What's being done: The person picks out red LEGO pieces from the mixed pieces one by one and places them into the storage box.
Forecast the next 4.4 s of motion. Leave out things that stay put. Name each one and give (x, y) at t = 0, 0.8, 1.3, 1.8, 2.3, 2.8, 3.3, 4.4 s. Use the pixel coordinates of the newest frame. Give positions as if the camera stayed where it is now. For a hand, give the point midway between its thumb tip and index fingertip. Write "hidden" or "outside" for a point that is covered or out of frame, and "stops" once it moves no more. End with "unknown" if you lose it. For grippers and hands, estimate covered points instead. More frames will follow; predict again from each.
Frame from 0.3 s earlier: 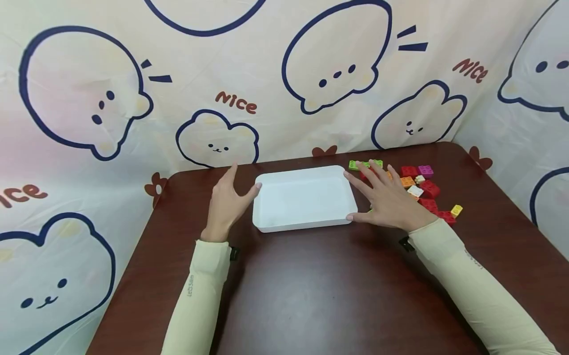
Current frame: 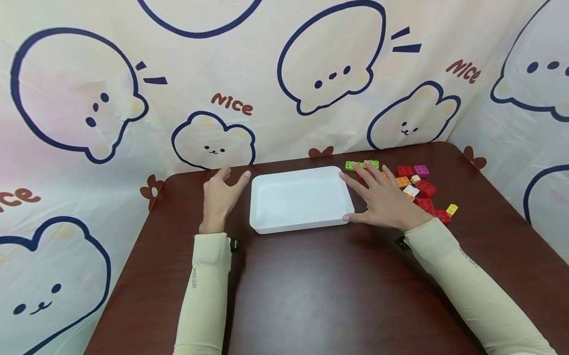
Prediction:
left hand: (232, 168) (240, 179) (248, 190) stops

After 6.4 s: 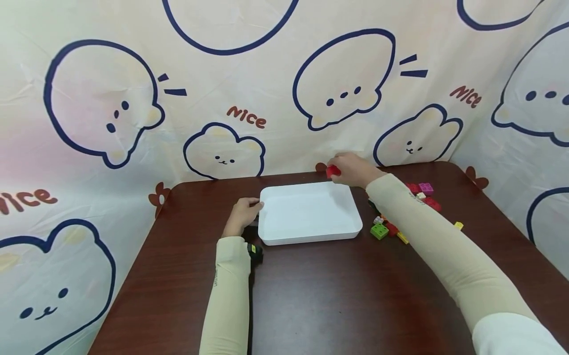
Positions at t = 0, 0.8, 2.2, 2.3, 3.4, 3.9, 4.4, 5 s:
small red LEGO brick: (333, 172) (295, 183) (274, 198) stops
right hand: (324, 174) (287, 187) (266, 200) (265, 201) (266, 202) (272, 195) (292, 179) (323, 171)

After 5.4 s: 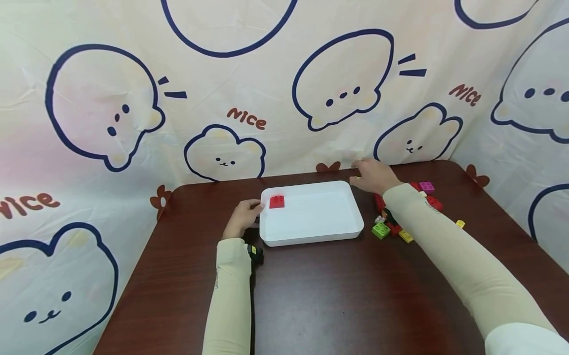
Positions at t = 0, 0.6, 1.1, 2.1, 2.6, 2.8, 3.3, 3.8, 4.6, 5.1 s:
long red LEGO brick: (380, 201) (380, 201) (380, 201) (379, 196) (375, 195) (373, 193) (368, 186) (356, 180) (327, 180) (313, 183)
right hand: (345, 174) (362, 185) (367, 193) (368, 197) (365, 197) (363, 197) (357, 187) (346, 182) (318, 183) (303, 187)

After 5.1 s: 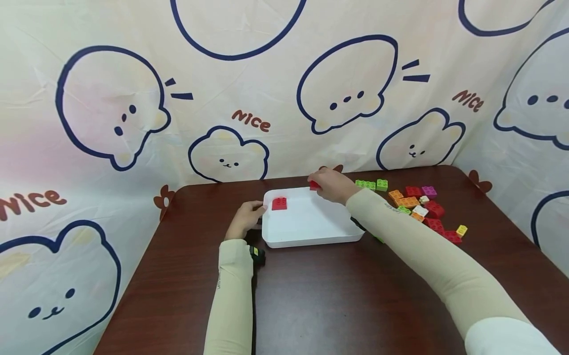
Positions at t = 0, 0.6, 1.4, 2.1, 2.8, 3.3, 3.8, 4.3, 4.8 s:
long red LEGO brick: (316, 185) (303, 194) (298, 201) (298, 203) (298, 203) (303, 201) stops
right hand: (306, 189) (294, 197) (288, 202) (287, 205) (288, 206) (295, 201) (314, 187) (341, 180) (364, 176)

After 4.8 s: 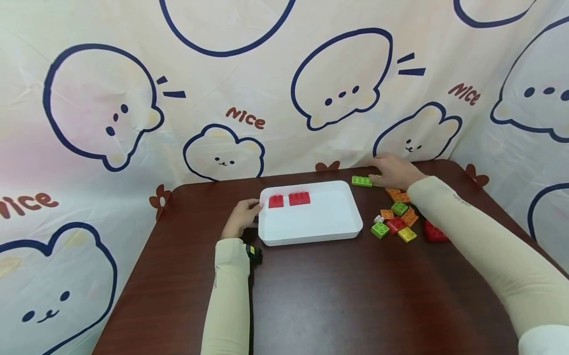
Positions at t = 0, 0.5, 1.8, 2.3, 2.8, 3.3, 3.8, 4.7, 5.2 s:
small red LEGO brick: (410, 187) (410, 187) (408, 184) (408, 183) (401, 178) (385, 177) (369, 177) (338, 177) (324, 182)
right hand: (361, 172) (380, 172) (397, 188) (397, 188) (389, 182) (372, 180) (357, 180) (326, 182) (312, 186)

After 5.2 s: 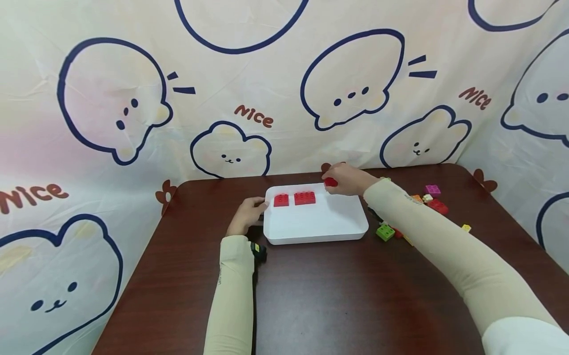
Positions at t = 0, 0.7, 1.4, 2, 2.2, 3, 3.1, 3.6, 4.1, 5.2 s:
small red LEGO brick: (331, 182) (324, 189) (324, 193) (324, 196) stops
right hand: (319, 186) (312, 194) (313, 199) (313, 200) (313, 200) (318, 191) (321, 188) (343, 180) (368, 179) (415, 187)

